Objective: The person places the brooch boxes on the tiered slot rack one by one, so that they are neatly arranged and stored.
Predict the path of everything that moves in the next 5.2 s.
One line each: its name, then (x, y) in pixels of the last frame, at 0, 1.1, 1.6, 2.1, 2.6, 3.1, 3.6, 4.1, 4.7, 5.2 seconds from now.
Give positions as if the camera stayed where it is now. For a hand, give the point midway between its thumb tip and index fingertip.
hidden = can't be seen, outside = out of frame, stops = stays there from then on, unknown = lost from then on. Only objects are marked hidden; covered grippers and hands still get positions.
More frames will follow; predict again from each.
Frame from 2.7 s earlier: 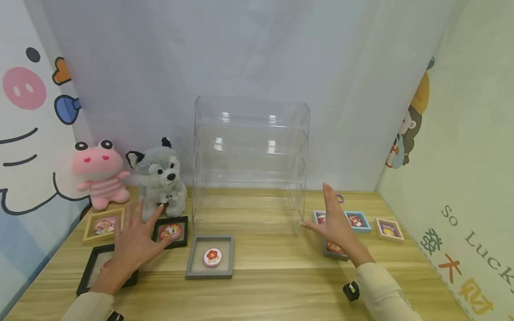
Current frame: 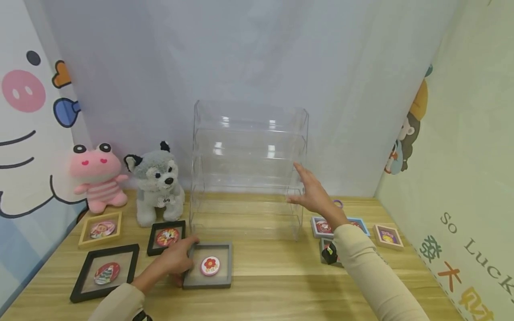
gray brooch box with red flower badge: (209, 266) (212, 253) (215, 220) (221, 177) (227, 141) (227, 123) (227, 120) (226, 124) (227, 130) (227, 134)
left hand: (196, 247) (198, 236) (203, 204) (208, 164) (214, 130) (215, 112) (216, 110) (217, 114) (218, 120) (218, 123)

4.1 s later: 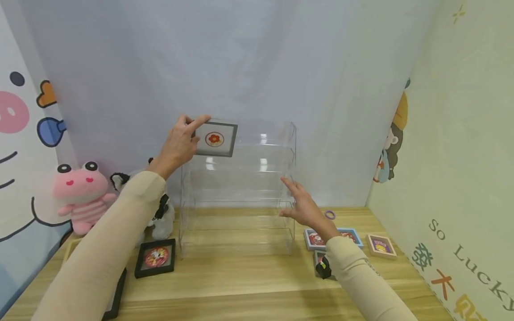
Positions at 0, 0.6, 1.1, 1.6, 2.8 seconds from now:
gray brooch box with red flower badge: (214, 139) (216, 145) (215, 149) stops
left hand: (205, 129) (206, 135) (207, 138) (204, 137) (187, 142)

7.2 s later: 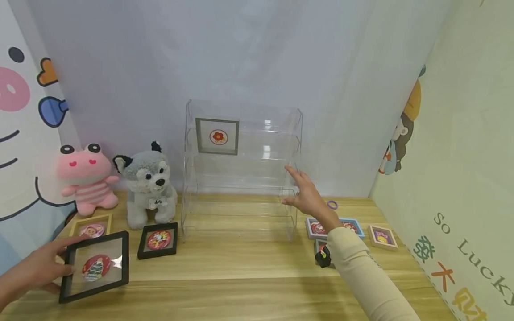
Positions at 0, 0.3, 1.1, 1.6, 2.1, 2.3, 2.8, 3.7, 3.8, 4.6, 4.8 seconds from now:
large black brooch box with Christmas tree badge: (96, 267) (106, 258) (167, 208) (204, 181) (232, 159) (242, 152) (264, 132) (277, 120) (277, 121) (279, 133) (279, 138)
left hand: (87, 249) (104, 236) (160, 190) (195, 164) (221, 143) (230, 137) (252, 121) (266, 111) (267, 112) (270, 124) (270, 128)

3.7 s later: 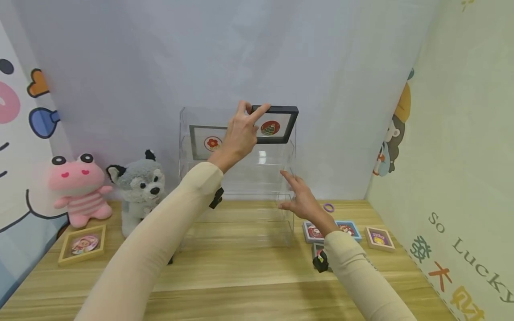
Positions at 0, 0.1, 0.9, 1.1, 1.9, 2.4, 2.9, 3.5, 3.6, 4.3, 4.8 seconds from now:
large black brooch box with Christmas tree badge: (271, 126) (270, 126) (274, 139) (273, 143) stops
left hand: (260, 117) (261, 118) (265, 129) (264, 133) (260, 134) (262, 133) (263, 127) (247, 124) (239, 125) (181, 161) (157, 194)

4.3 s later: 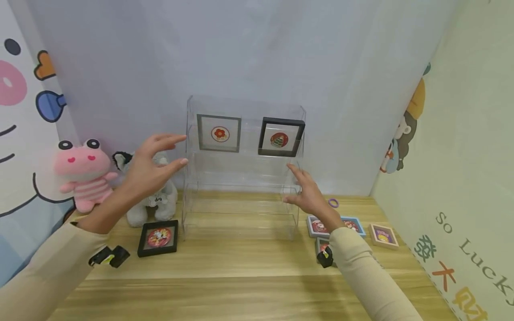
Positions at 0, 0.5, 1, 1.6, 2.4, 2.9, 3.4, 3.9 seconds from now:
left hand: (188, 150) (163, 183) (151, 213) (154, 227) (151, 227) (149, 230) (152, 228) (154, 224)

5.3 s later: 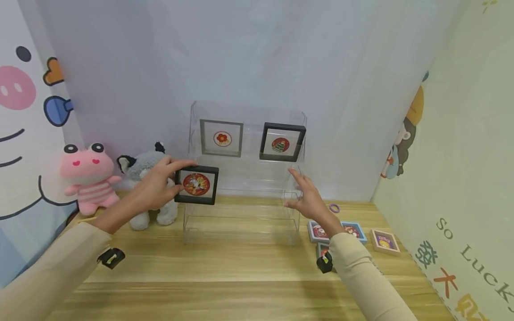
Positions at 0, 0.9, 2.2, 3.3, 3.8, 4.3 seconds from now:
small black brooch box with colorful red badge: (196, 185) (220, 156) (223, 166) (221, 168) stops
left hand: (192, 175) (214, 149) (218, 157) (214, 156) stops

